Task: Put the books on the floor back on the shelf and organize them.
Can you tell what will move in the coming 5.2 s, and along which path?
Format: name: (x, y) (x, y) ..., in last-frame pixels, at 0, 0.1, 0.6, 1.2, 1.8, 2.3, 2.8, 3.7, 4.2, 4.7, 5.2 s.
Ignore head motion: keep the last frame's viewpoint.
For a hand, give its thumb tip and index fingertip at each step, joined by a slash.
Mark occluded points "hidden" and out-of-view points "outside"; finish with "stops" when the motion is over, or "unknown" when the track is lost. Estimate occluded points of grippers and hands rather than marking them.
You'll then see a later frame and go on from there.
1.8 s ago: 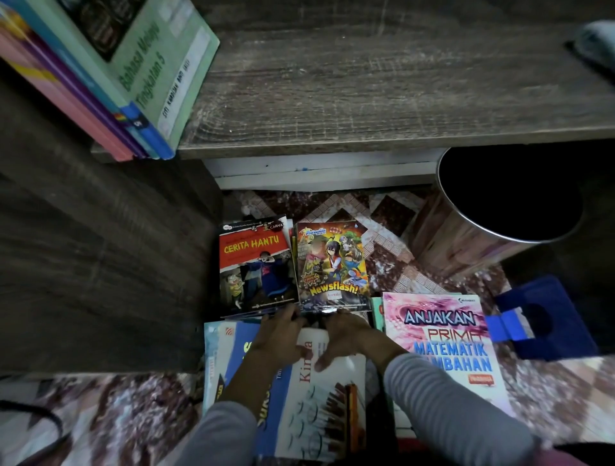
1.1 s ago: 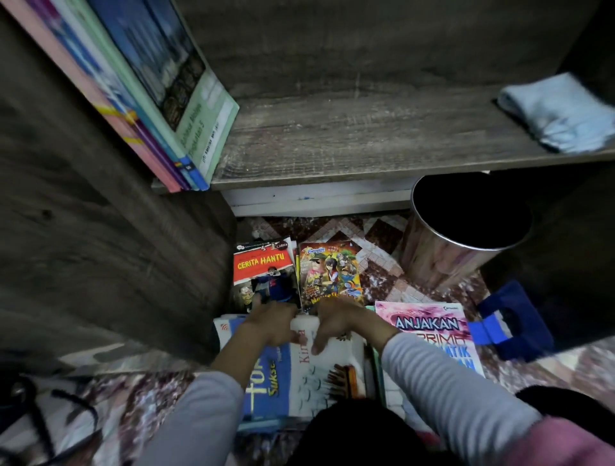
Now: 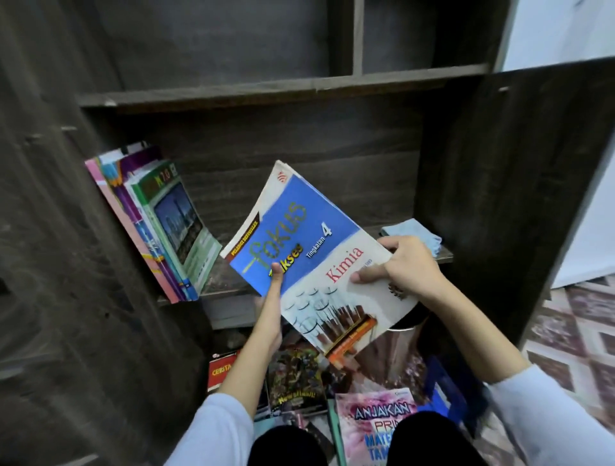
blue and white Fokus Kimia book: (317, 264) (318, 256) (313, 248) (318, 202) (323, 192) (361, 252) (340, 306) (360, 264) stops
blue and white Fokus Biologi book: hidden hidden hidden hidden (317, 179) (328, 249) (338, 255) (336, 255) (338, 253) (297, 199) (178, 188)
left hand: (282, 260)/(280, 274) (286, 247)/(287, 262) (284, 222)/(268, 249) (304, 181)/(292, 202) (344, 168)/(320, 184) (306, 251)/(302, 244) (313, 265)/(312, 269) (318, 262)/(313, 264) (314, 268)/(312, 263) (279, 151)/(284, 168) (172, 153)/(145, 112)
right hand: (350, 281)/(362, 267) (353, 277)/(363, 261) (352, 264)/(368, 240) (313, 304)/(338, 247) (339, 246)/(347, 206) (343, 277)/(341, 264) (365, 259)/(359, 261) (359, 252)/(379, 249) (356, 257)/(353, 252) (312, 215)/(314, 188) (204, 248)/(206, 200)

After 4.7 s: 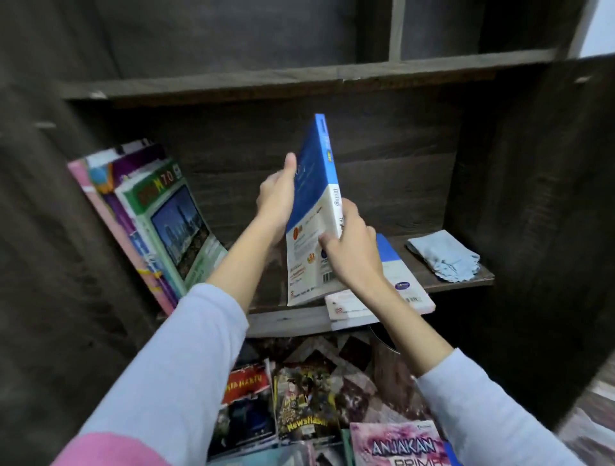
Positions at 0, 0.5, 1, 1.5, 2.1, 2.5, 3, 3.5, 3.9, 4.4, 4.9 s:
blue and white Fokus Kimia book: (389, 283) (389, 283) (389, 283) (389, 283) (389, 283) (389, 283) (357, 275) (359, 282) (344, 261) (249, 216) (180, 226)
blue and white Fokus Biologi book: (313, 211) (168, 198) (148, 214) (173, 231) (180, 235) (180, 226) stops
left hand: (293, 152)/(298, 171) (163, 154)/(130, 103) (135, 190)/(92, 145) (165, 210)/(138, 175) (163, 224)/(133, 178) (246, 236)/(246, 212) (344, 291)/(320, 305) (326, 298)/(319, 309) (304, 294)/(293, 302) (257, 141)/(209, 111) (164, 204)/(122, 154)
right hand: (330, 231)/(333, 197) (200, 268)/(203, 211) (173, 275)/(172, 228) (175, 282)/(193, 244) (200, 299)/(207, 271) (312, 261)/(308, 250) (389, 278)/(417, 278) (382, 297)/(377, 296) (358, 279)/(365, 255) (253, 260)/(270, 217) (192, 292)/(196, 248)

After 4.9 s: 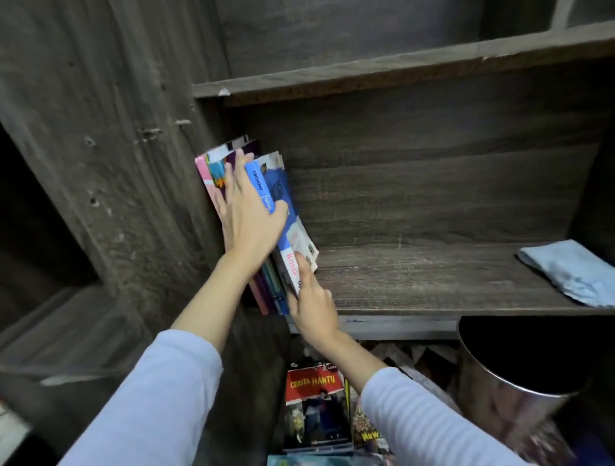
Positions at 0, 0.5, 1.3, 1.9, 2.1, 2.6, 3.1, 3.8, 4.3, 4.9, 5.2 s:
pink Anjakan Prima mathematics book: outside outside outside outside outside outside outside outside outside (533, 375) (535, 325)
green OMG workbook: outside outside outside outside outside outside outside hidden hidden hidden (564, 224)
left hand: (277, 201)/(243, 151) (287, 216)/(245, 165) (288, 235)/(256, 172) (376, 309)/(385, 291) (422, 360)/(421, 357) outside outside outside outside/(468, 445) (477, 342)/(454, 317) (519, 277)/(468, 270)
right hand: (292, 289)/(297, 246) (286, 299)/(300, 251) (289, 309)/(303, 251) (402, 317)/(403, 300) (450, 356)/(451, 341) outside outside outside outside (585, 366)/(611, 340) (582, 299)/outside

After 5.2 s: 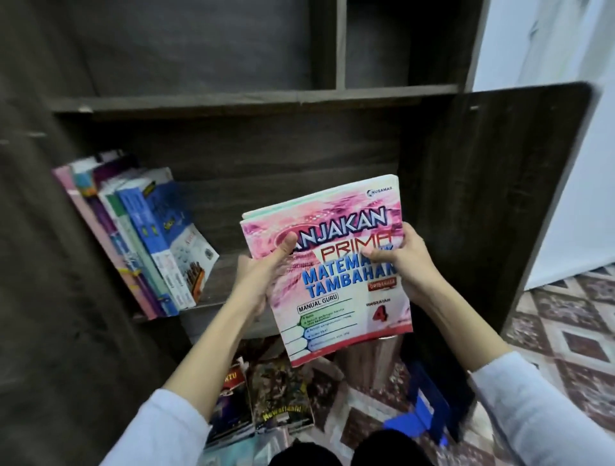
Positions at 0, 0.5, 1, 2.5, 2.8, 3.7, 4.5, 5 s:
pink Anjakan Prima mathematics book: (332, 271) (269, 259) (274, 237) (350, 310) (330, 275) stops
green OMG workbook: (307, 200) (210, 171) (265, 287) (308, 269) (308, 270) (238, 210) (172, 226) (175, 226)
left hand: (303, 237)/(294, 243) (233, 187)/(209, 212) (255, 190)/(246, 208) (272, 272)/(267, 282) (271, 272)/(267, 283) (212, 203)/(212, 200) (161, 211)/(145, 179) (165, 214)/(131, 176)
right hand: (360, 252)/(376, 230) (280, 267)/(314, 205) (283, 318)/(283, 259) (334, 267)/(346, 265) (334, 266)/(347, 264) (254, 233)/(250, 209) (175, 281)/(180, 244) (177, 287)/(191, 242)

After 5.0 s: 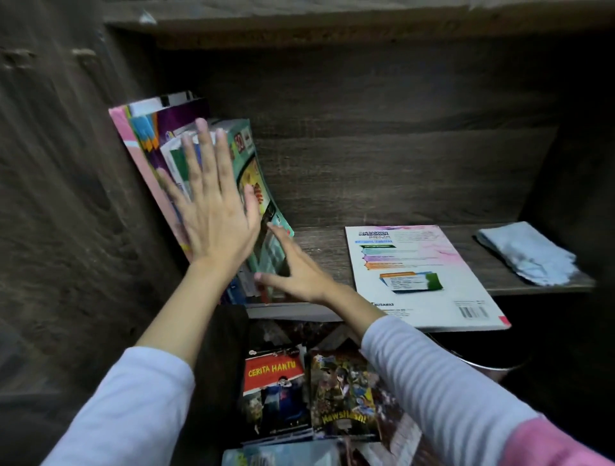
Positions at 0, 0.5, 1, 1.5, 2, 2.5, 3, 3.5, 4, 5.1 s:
blue and white Fokus Biologi book: (273, 229) (273, 229) (273, 229) (273, 229) (273, 229) (273, 229) (273, 229) (273, 229) (273, 229) (180, 203)
pink Anjakan Prima mathematics book: (419, 275) (405, 277) (400, 278) (401, 274) (380, 208) (274, 186) (263, 212) (260, 204) (262, 211) (258, 221)
green OMG workbook: (258, 202) (259, 204) (259, 204) (259, 204) (259, 204) (259, 204) (259, 204) (259, 204) (259, 204) (239, 226)
left hand: (248, 186)/(212, 130) (365, 245)/(356, 240) (371, 276)/(352, 277) (354, 278)/(344, 275) (348, 204)/(336, 213) (280, 131)/(267, 64) (253, 171)/(240, 130) (249, 177)/(223, 135) (188, 184)/(182, 142) (207, 195)/(181, 167)
right hand: (252, 275)/(270, 220) (433, 252)/(434, 237) (454, 276)/(486, 274) (453, 283)/(447, 268) (427, 225)/(435, 182) (282, 249)/(288, 203) (256, 311)/(277, 234) (257, 304)/(279, 241) (232, 200)/(258, 138) (220, 171)/(214, 137)

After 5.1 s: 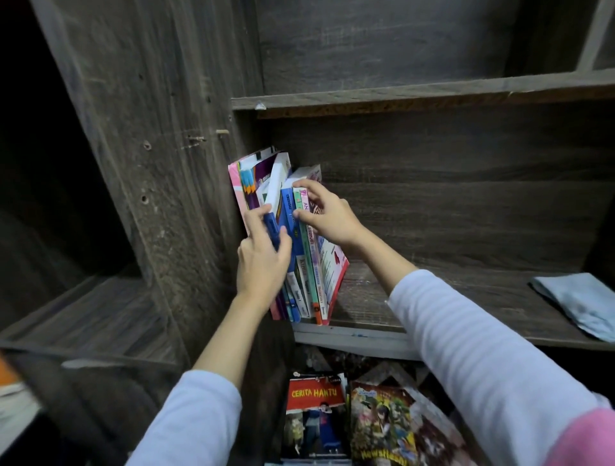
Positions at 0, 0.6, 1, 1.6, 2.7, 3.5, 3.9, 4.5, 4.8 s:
blue and white Fokus Kimia book: (297, 245) (297, 245) (297, 245) (297, 245) (297, 245) (297, 245) (297, 245) (315, 244) (311, 243)
blue and white Fokus Biologi book: (280, 235) (283, 269) (279, 256) (282, 279) (325, 225) (324, 247) (327, 249) (338, 247) (340, 245)
green OMG workbook: (308, 255) (306, 257) (306, 266) (306, 266) (306, 266) (306, 266) (306, 266) (328, 248) (330, 249)
left hand: (285, 229)/(271, 207) (286, 240)/(250, 194) (284, 252)/(271, 231) (290, 252)/(282, 241) (328, 218)/(297, 171) (270, 221)/(266, 187) (270, 218)/(264, 188) (306, 208)/(298, 189) (310, 224)/(302, 179)
right hand: (295, 210)/(293, 185) (303, 234)/(316, 190) (278, 328)/(302, 270) (286, 356)/(309, 276) (323, 277)/(328, 231) (310, 229)/(317, 188) (281, 202)/(278, 182) (312, 207)/(318, 177) (314, 228)/(356, 184)

